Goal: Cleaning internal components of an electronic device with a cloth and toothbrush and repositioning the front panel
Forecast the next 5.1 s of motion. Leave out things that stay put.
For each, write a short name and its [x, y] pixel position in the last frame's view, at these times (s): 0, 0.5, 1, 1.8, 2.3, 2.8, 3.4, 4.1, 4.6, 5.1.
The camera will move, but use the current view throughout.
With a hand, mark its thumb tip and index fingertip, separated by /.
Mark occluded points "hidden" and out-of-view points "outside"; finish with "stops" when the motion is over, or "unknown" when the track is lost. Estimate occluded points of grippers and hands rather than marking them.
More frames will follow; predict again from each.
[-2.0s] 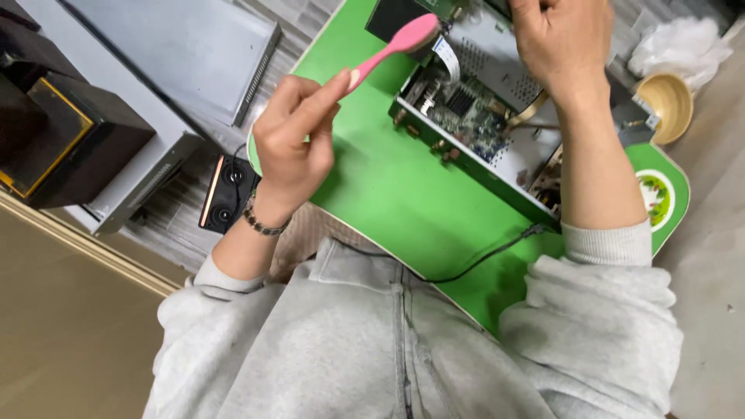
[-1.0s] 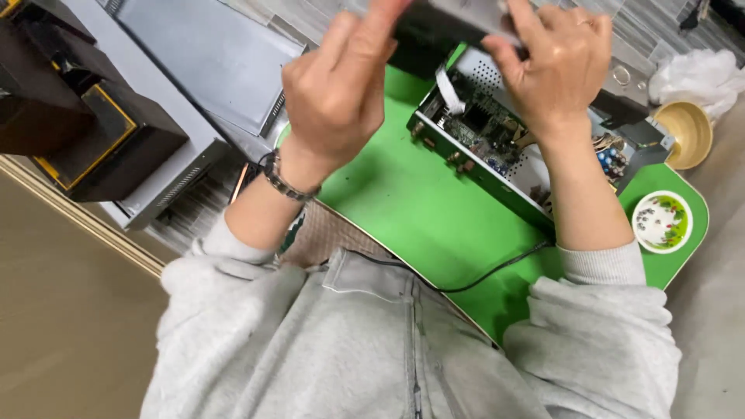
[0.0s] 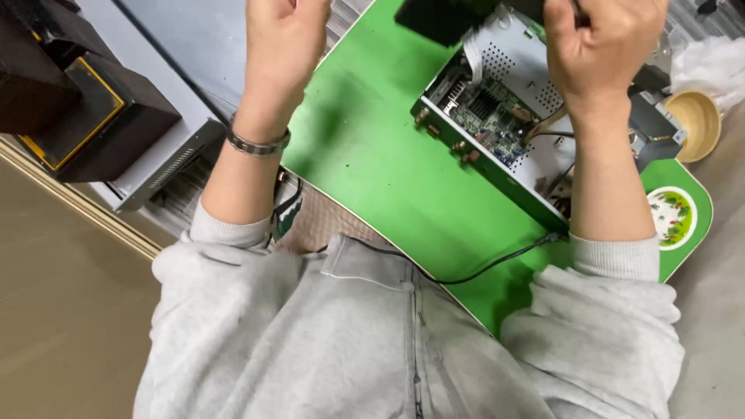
pink and white toothbrush: [411, 5] outside [397, 11] [382, 27] [377, 51] [515, 65] [664, 80] [598, 59] [644, 122] [533, 190]
black and silver front panel with circuit board: [541, 14] [544, 40] [540, 61] [493, 90] [493, 89] [494, 84] [507, 64] [523, 48] [518, 64] [518, 64]
left hand: outside/[306, 31] [379, 4]/outside [424, 125]/[414, 20] [419, 103]/[397, 66] [428, 114]/[390, 57] [434, 106]/[396, 28] [418, 55]/[430, 51] [423, 28]/[400, 65] [418, 61]/[436, 55] [417, 67]/[436, 57]
right hand: [548, 12]/[579, 39] [528, 90]/[542, 2] [505, 112]/[518, 26] [486, 89]/[476, 64] outside/[404, 2] unknown

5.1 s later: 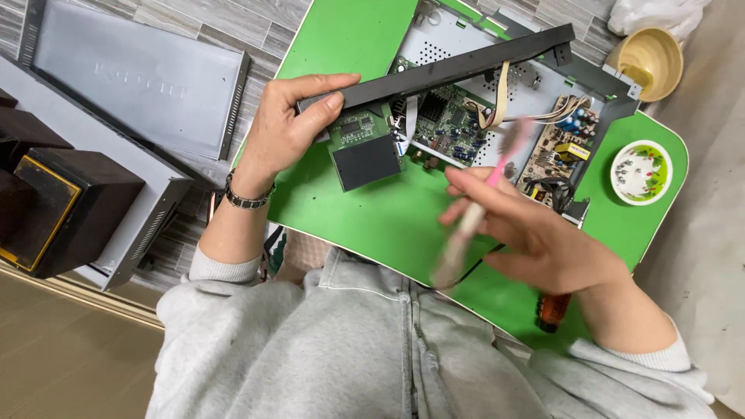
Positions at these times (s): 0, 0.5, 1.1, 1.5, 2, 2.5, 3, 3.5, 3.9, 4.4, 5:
pink and white toothbrush: [481, 200] [458, 138] [476, 124] [600, 109] [572, 103] [525, 94] [590, 109] [588, 92] [594, 66] [561, 47] [590, 75]
black and silver front panel with circuit board: [440, 72] [441, 78] [440, 85] [446, 70] [440, 46] [433, 45] [433, 47] [430, 45] stops
left hand: [340, 99]/[358, 82] [341, 113]/[355, 88] [344, 115]/[358, 90] [334, 90]/[353, 75] [316, 39]/[339, 62] [318, 39]/[347, 64] [319, 36]/[348, 63] [321, 35]/[345, 63] [316, 34]/[331, 61] [455, 91]/[478, 10] [441, 45]/outside
right hand: [494, 244]/[452, 178] [444, 151]/[424, 115] [465, 133]/[448, 70] [593, 96]/[598, 54] [567, 88]/[565, 54] [517, 86]/[525, 41] [587, 96]/[597, 53] [593, 72]/[596, 31] [589, 24]/[596, 23] [548, 7]/[562, 20] [595, 49]/[595, 17]

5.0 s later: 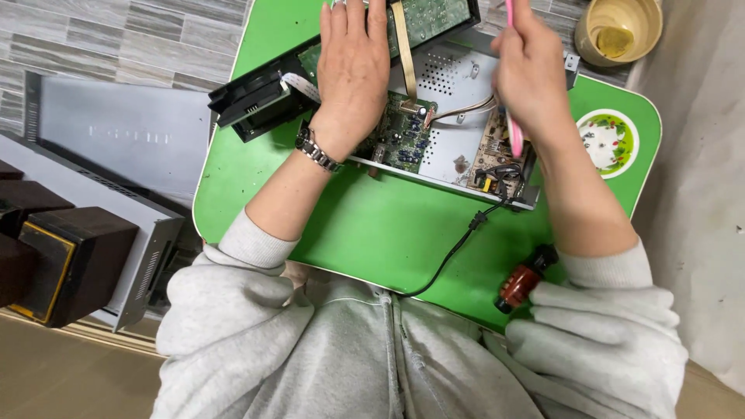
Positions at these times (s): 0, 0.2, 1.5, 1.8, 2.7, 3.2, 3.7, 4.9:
pink and white toothbrush: [512, 58] [499, 88] [483, 107] [484, 122] [499, 27] [486, 38] [495, 39] [577, 20]
left hand: [364, 56]/outside [364, 64]/outside [380, 73]/[379, 5] [384, 76]/[378, 6] [382, 78]/outside [383, 78]/outside [381, 78]/outside [373, 78]/[379, 2]
right hand: [509, 32]/outside [495, 67]/[498, 25] [473, 80]/[474, 37] [468, 99]/[465, 53] [458, 51]/[442, 50] [445, 57]/[448, 60] [445, 56]/[468, 50] [525, 33]/[554, 22]

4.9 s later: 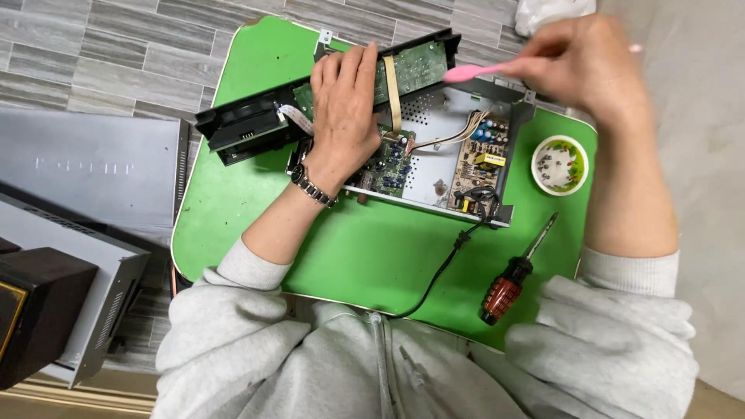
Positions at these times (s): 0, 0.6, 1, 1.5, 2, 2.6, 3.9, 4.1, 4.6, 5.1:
pink and white toothbrush: [538, 63] [484, 77] [483, 67] [544, 61] [547, 59] [562, 66] [542, 161] [538, 165] [530, 169] [523, 169]
right hand: [495, 72]/[518, 64] [451, 87]/[470, 82] [449, 75]/[471, 75] [496, 71]/[521, 61] [495, 71]/[518, 60] [511, 69]/[538, 62] [531, 155]/[533, 155] [526, 160]/[528, 161] [518, 163]/[520, 161] [512, 165]/[513, 164]

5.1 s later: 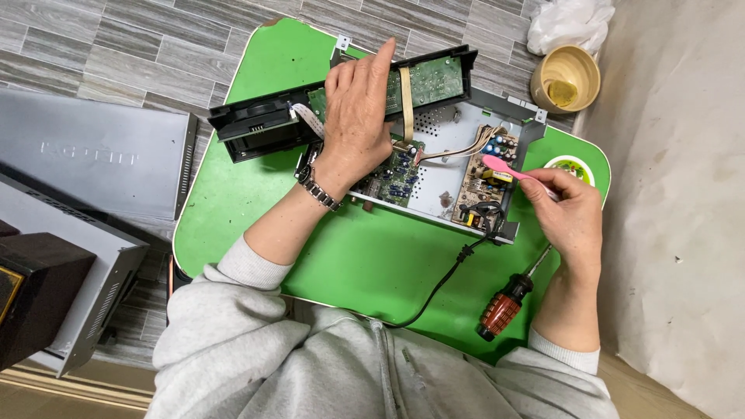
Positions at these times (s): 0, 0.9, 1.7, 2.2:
pink and white toothbrush: [534, 184] [527, 187] [515, 191] [513, 190]
right hand: [523, 179]/[524, 178] [515, 183]/[514, 181] [504, 188]/[503, 182] [500, 188]/[501, 184]

